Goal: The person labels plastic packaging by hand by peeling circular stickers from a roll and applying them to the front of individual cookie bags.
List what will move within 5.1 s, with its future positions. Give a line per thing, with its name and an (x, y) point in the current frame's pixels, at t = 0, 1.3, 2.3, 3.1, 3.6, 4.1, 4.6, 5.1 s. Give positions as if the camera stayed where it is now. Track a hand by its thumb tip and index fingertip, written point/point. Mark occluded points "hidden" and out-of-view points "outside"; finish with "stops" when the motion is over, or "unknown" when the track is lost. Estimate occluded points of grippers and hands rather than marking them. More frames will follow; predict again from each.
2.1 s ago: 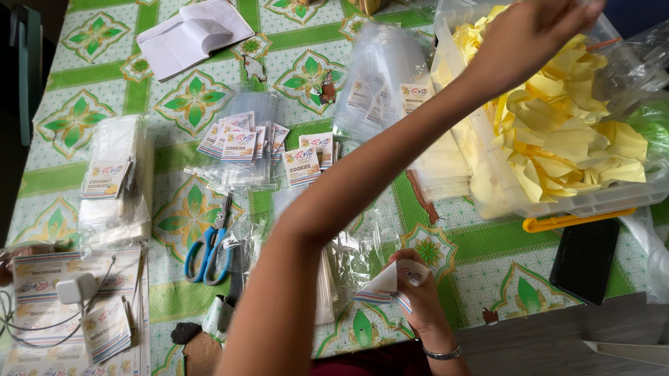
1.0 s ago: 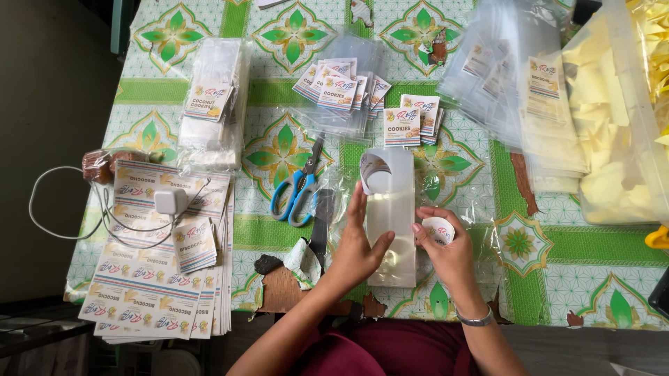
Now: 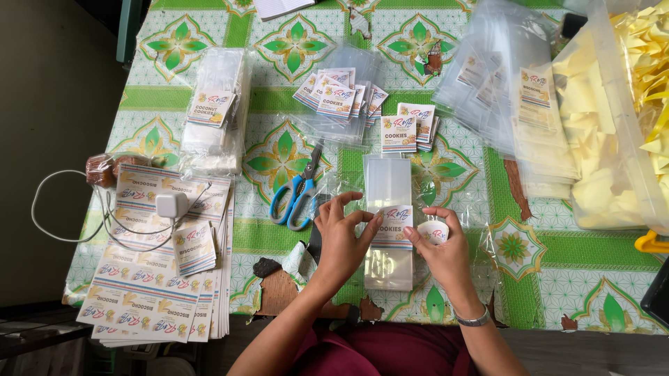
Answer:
cookies label sticker: (392, 227) (388, 226) (338, 99) (350, 100) stops
clear plastic bag: (389, 223) (389, 223) (340, 92) (351, 97) stops
left hand: (381, 223)/(374, 220) (365, 200)/(356, 181) (315, 100)/(311, 105) (410, 222)/(405, 217) (403, 228)/(401, 218) (400, 226)/(400, 222) (403, 234)/(400, 231) (399, 238)/(402, 232)
right hand: (407, 231)/(424, 213) (398, 240)/(401, 216) (424, 233)/(423, 214) (414, 230)/(414, 204) (413, 230)/(417, 207) (413, 233)/(419, 210) (408, 238)/(411, 217) (407, 239)/(414, 215)

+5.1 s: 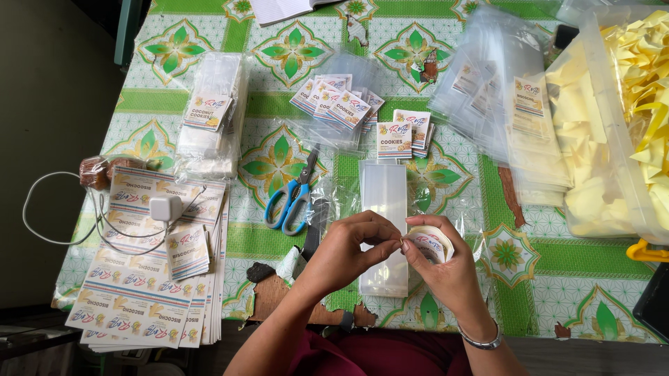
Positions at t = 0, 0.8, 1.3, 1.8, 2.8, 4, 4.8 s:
handful of cookie stickers: (430, 244) (432, 246) (431, 246) (433, 245) (438, 247) (461, 244) (432, 243)
cookies label sticker: hidden hidden hidden hidden hidden (408, 233) (387, 232)
yellow sticker backing paper: hidden hidden hidden hidden (396, 221) (292, 232) (344, 231)
left hand: (395, 246)/(398, 240) (395, 251)/(393, 243) (395, 249)/(395, 244) (393, 249)/(397, 242) (384, 233)/(380, 229) (287, 198)/(286, 208) (371, 230)/(364, 230)
right hand: (403, 247)/(409, 222) (405, 249)/(407, 227) (404, 250)/(407, 227) (405, 249)/(412, 224) (410, 242)/(429, 221) (431, 245)/(443, 225) (405, 240)/(418, 231)

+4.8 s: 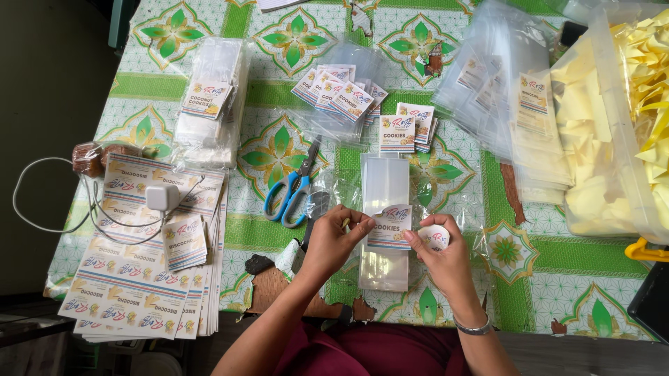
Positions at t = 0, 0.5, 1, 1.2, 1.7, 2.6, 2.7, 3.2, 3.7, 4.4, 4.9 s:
handful of cookie stickers: (434, 238) (426, 240) (420, 243) (421, 244) (423, 239) (447, 240) (440, 242) (424, 248) (420, 251) (430, 248) (427, 249)
cookies label sticker: (390, 227) (387, 230) (386, 229) (386, 229) (378, 225) (335, 92) stops
clear plastic bag: (385, 223) (385, 223) (385, 223) (385, 223) (381, 221) (338, 89) stops
left hand: (374, 224)/(366, 224) (370, 227)/(361, 228) (370, 219)/(349, 196) (372, 203)/(354, 193) (372, 227)/(355, 225) (391, 200)/(389, 196) (408, 240)/(405, 234) (398, 247)/(396, 239) (395, 255)/(392, 249) (403, 249)/(392, 246) (398, 253)/(396, 249)
right hand: (407, 234)/(420, 226) (402, 238)/(417, 228) (396, 245)/(399, 222) (396, 244)/(400, 223) (395, 245)/(409, 211) (420, 238)/(432, 210) (415, 239)/(428, 211) (400, 249)/(406, 226) (399, 254)/(405, 230) (410, 248)/(412, 230) (405, 251)/(412, 231)

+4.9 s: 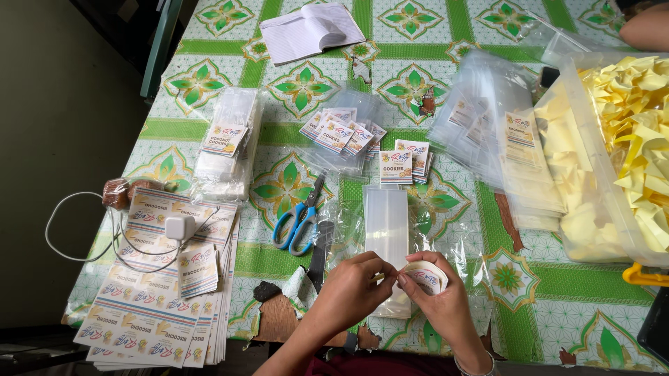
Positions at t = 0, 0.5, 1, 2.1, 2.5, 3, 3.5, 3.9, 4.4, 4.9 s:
handful of cookie stickers: (423, 278) (415, 287) (424, 286) (418, 291) (418, 293) (422, 293) (445, 284) (448, 274) (438, 264) (427, 272)
cookies label sticker: hidden hidden hidden hidden hidden hidden (387, 277) (407, 265) (393, 258) (387, 261)
yellow sticker backing paper: hidden hidden hidden (396, 276) (396, 280) (396, 281) (323, 256) (313, 251) (346, 258) (348, 255)
left hand: (394, 281)/(392, 277) (383, 288)/(380, 282) (387, 273)/(381, 269) (386, 295)/(385, 289) (386, 301)/(381, 295) (386, 302)/(383, 295) (299, 233)/(302, 235) (343, 255)/(340, 241) (376, 259)/(368, 257) (371, 256)/(362, 257)
right hand: (401, 280)/(408, 260) (394, 290)/(401, 269) (402, 283)/(417, 260) (398, 294)/(413, 270) (396, 298)/(411, 274) (398, 299)/(414, 275) (418, 291)/(435, 266) (422, 279)/(439, 257) (411, 261)/(430, 242) (404, 270)/(420, 255)

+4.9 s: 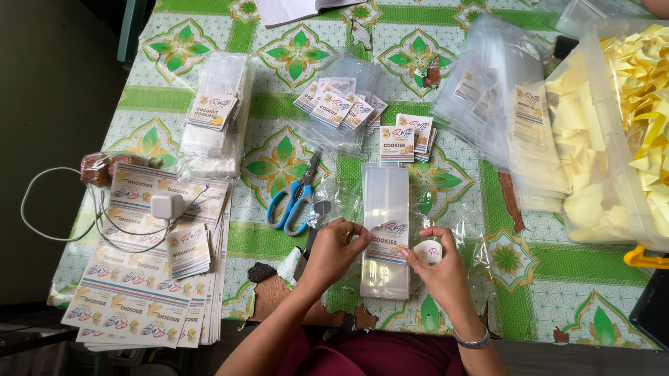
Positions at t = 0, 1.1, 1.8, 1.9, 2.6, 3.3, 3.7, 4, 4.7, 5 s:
handful of cookie stickers: (428, 253) (422, 253) (424, 246) (424, 247) (423, 246) (446, 247) (435, 252) (436, 255) (444, 249) (435, 253)
cookies label sticker: (388, 242) (386, 238) (384, 234) (384, 235) (375, 218) (335, 103) stops
clear plastic bag: (386, 232) (386, 232) (385, 231) (385, 232) (378, 214) (336, 100) stops
left hand: (372, 237)/(362, 237) (375, 213)/(361, 207) (367, 244)/(358, 246) (368, 246)/(357, 247) (352, 229)/(350, 226) (341, 161)/(336, 160) (374, 258)/(362, 229) (372, 263)/(364, 234) (411, 249)/(408, 241) (406, 254)/(399, 250)
right hand: (405, 251)/(422, 236) (399, 255)/(393, 243) (397, 255)/(404, 223) (397, 255)/(404, 222) (398, 253)/(406, 220) (431, 245)/(430, 228) (422, 248)/(416, 236) (421, 253)/(416, 240) (420, 248)/(433, 224) (410, 258)/(416, 231)

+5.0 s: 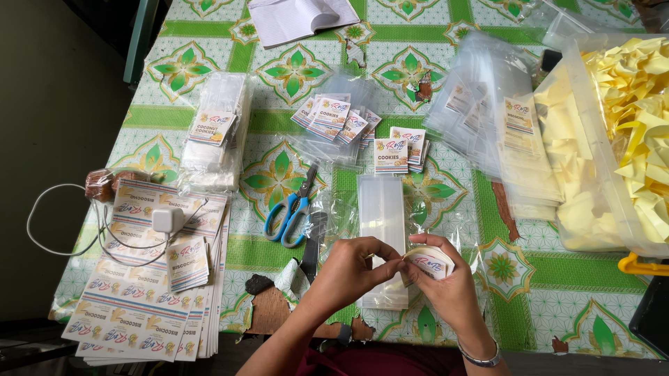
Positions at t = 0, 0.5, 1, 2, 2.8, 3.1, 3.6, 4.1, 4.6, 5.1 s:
handful of cookie stickers: (430, 262) (431, 254) (432, 250) (453, 252) (440, 252) (426, 254) (420, 257) (416, 260) (422, 254) (424, 253)
cookies label sticker: hidden hidden hidden (396, 244) (395, 245) (386, 246) (384, 246) (385, 247) (384, 246) (375, 238)
left hand: (399, 263)/(393, 260) (398, 256)/(396, 252) (394, 256)/(393, 246) (340, 230)/(343, 232) (378, 244)/(371, 242) (371, 246)/(361, 246) (367, 245)/(358, 247) (369, 229)/(352, 214) (376, 256)/(353, 250) (358, 240)/(351, 245)
right hand: (405, 267)/(411, 240) (405, 254)/(409, 238) (403, 253)/(409, 232) (428, 256)/(436, 231) (413, 250)/(424, 233) (405, 252)/(418, 240) (399, 256)/(412, 246) (394, 263)/(395, 239) (394, 261)/(405, 226) (402, 256)/(412, 231)

